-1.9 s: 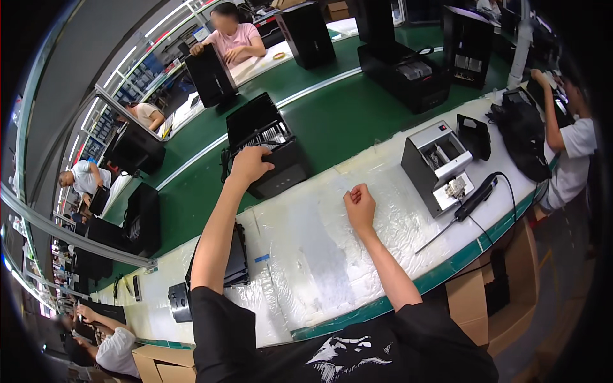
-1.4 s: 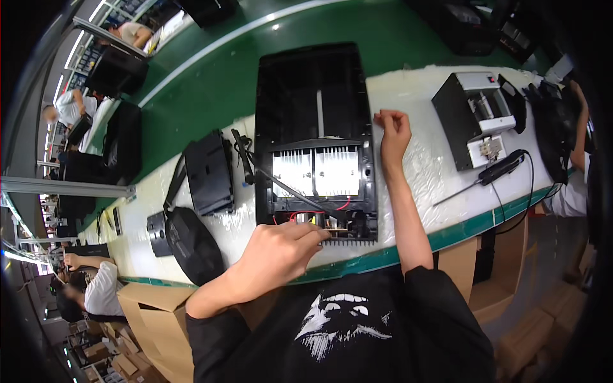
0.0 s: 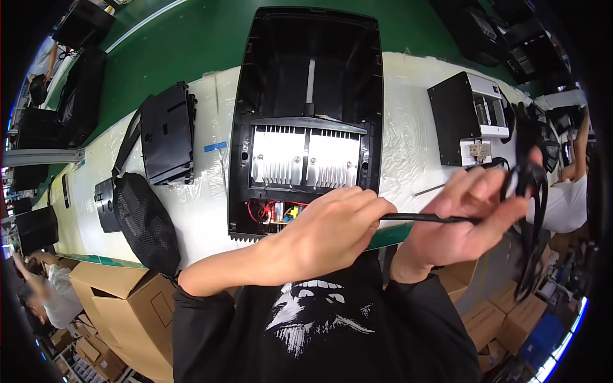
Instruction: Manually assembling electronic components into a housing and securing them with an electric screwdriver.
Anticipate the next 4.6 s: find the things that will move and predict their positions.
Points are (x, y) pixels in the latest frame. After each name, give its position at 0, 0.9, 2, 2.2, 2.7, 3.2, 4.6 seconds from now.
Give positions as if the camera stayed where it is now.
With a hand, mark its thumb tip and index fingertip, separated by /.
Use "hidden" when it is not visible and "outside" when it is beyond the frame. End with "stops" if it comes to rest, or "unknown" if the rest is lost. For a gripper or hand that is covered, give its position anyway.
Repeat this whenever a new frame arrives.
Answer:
black plastic housing with heat sinks: (308, 129) (308, 129) (308, 129) (308, 129) (308, 129) (308, 129) (312, 146)
black bundled power cord: (522, 201) (384, 238) (386, 236) (380, 235) (369, 224) (371, 233) (407, 242)
left hand: (371, 229)/(392, 209) (347, 235)/(354, 219) (345, 237)/(356, 222) (348, 234)/(354, 225) (349, 226)/(347, 217) (364, 226)/(356, 221) (195, 139)/(149, 120)
right hand: (530, 210)/(526, 143) (366, 246)/(378, 242) (374, 246)/(397, 247) (375, 237)/(399, 245) (374, 225)/(377, 234) (373, 228)/(370, 236) (393, 186)/(388, 160)

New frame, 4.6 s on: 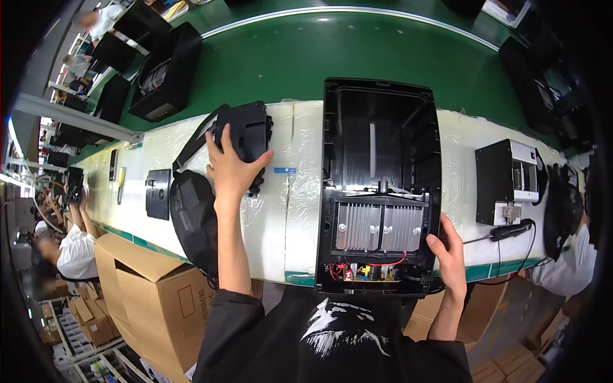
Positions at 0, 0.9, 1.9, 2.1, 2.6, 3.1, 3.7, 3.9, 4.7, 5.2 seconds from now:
black plastic divider panel: (242, 139) (414, 156) (388, 176) (387, 174) (383, 173) (379, 174) (388, 175) (385, 174) (383, 177) (389, 179)
left hand: (268, 156)/(226, 127) (327, 167)/(324, 128) (313, 169)/(312, 165) (308, 169)/(310, 163) (306, 170)/(310, 163) (303, 169)/(308, 161) (304, 173)/(301, 144) (315, 171)/(320, 151) (366, 179)/(376, 173) (370, 181)/(378, 177)
right hand: (434, 235)/(433, 212) (452, 201)/(472, 166) (429, 191)/(445, 162) (428, 187)/(441, 171) (424, 182)/(438, 172) (423, 184)/(438, 176) (421, 190)/(474, 151) (423, 189)/(439, 161) (417, 184)/(421, 177) (488, 218)/(492, 213)

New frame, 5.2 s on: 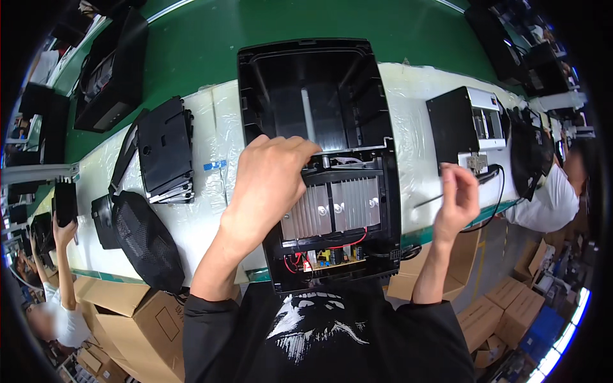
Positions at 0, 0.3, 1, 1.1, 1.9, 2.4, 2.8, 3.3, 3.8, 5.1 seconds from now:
black plastic housing with heat sinks: (321, 163) (321, 163) (321, 163) (321, 163) (314, 158) (316, 162) (324, 159) (321, 155) (318, 157) (312, 152)
black plastic divider panel: (324, 151) (318, 152) (322, 152) (316, 138) stops
black electric screwdriver: (486, 176) (486, 176) (549, 247) (560, 242) (560, 155) (546, 270) outside (403, 339) (408, 302) (501, 326)
left hand: (301, 159)/(310, 152) (295, 162)/(309, 149) (305, 169)/(312, 150) (288, 166)/(300, 145) (265, 240)/(256, 198) (266, 228)/(264, 215) (268, 221)/(273, 204) (269, 221)/(273, 207) (266, 219)/(268, 209) (269, 219)/(265, 211)
right hand: (449, 172)/(453, 166) (490, 168)/(494, 174) (552, 236)/(552, 224) (565, 246)/(564, 225) (580, 163)/(570, 122) unknown

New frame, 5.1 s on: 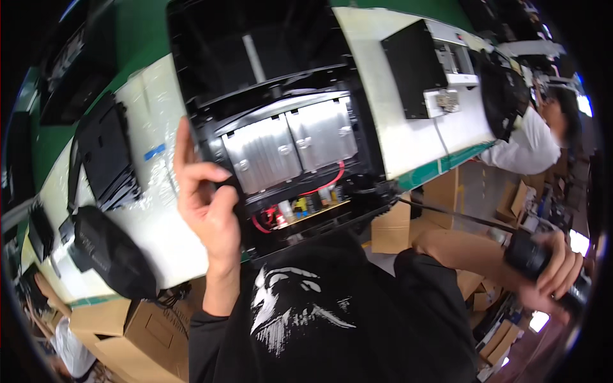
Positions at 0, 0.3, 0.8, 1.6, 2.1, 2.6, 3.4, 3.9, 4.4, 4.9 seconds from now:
black plastic housing with heat sinks: (276, 105) (289, 106) (287, 98) (277, 101) (280, 110) (284, 114) (281, 104) (273, 101) (289, 104) (290, 103)
black electric screwdriver: (546, 268) (548, 214) (551, 141) (582, 239) (453, 356) (367, 334) (334, 348) (326, 351) (547, 276) (538, 198)
left hand: (235, 186)/(228, 176) (235, 187)/(226, 178) (231, 189)/(221, 175) (235, 181)/(237, 167) (241, 178)/(247, 163) (243, 177)/(253, 165) (250, 178)/(257, 163) (249, 179)/(253, 163) (243, 183)/(239, 174) (229, 192)/(224, 182)
right hand: (555, 327)/(552, 297) (555, 262)/(564, 204) (578, 170)/(561, 124) unknown

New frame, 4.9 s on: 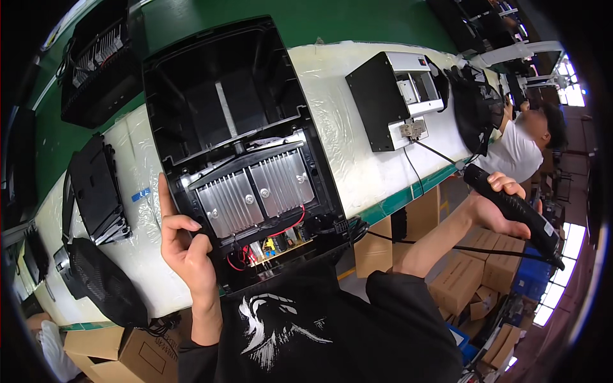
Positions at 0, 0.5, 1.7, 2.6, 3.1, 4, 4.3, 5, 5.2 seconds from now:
black plastic housing with heat sinks: (244, 153) (243, 153) (237, 195) (233, 196) (233, 194) (234, 190) (247, 175) (255, 209) (271, 199)
black bundled power cord: (357, 230) (357, 230) (357, 230) (357, 230) (357, 230) (264, 275) (238, 285) (177, 253) (149, 215)
black plastic divider panel: (237, 138) (237, 138) (237, 138) (237, 138) (237, 138) (237, 167) (259, 169) (258, 215) (262, 225)
black electric screwdriver: (511, 206) (503, 76) (497, 167) (407, 148) (396, 146) (524, 217) (527, 230) (519, 194) (517, 189)
left hand: (199, 237)/(193, 230) (200, 234)/(192, 222) (202, 267)/(197, 284) (202, 269)/(196, 283) unknown
right hand: (522, 251)/(536, 196) (524, 67)/(504, 51) unknown

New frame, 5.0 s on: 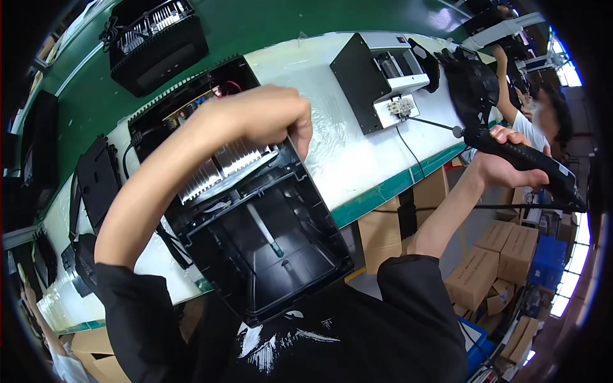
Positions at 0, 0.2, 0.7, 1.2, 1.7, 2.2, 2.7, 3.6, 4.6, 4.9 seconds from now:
black plastic housing with heat sinks: (239, 191) (248, 176) (233, 180) (230, 186) (232, 184) (232, 187) (234, 185) (235, 185) (233, 177) (230, 158)
black bundled power cord: (170, 239) (139, 185) stops
black electric screwdriver: (522, 160) (519, 155) (477, 41) (540, 135) (554, 188) (386, 161) (383, 171) (373, 176) (536, 195) (518, 166)
left hand: (271, 132)/(301, 150) (235, 171)/(270, 162) (188, 231)/(151, 197) (204, 259)/(177, 216) (203, 261)/(190, 234) (205, 263)/(196, 247) (208, 263)/(197, 248) (205, 257)/(196, 260) (197, 245)/(183, 246) (188, 225)/(170, 220)
right hand: (544, 197)/(524, 133) (544, 192)/(514, 134) (508, 38)/(472, 10) (578, 145)/(556, 110) (584, 223)/(579, 201) (469, 299)/(437, 83) (454, 233)/(439, 84) (382, 192)/(360, 191) (561, 260)/(557, 188) (541, 213)/(548, 151)

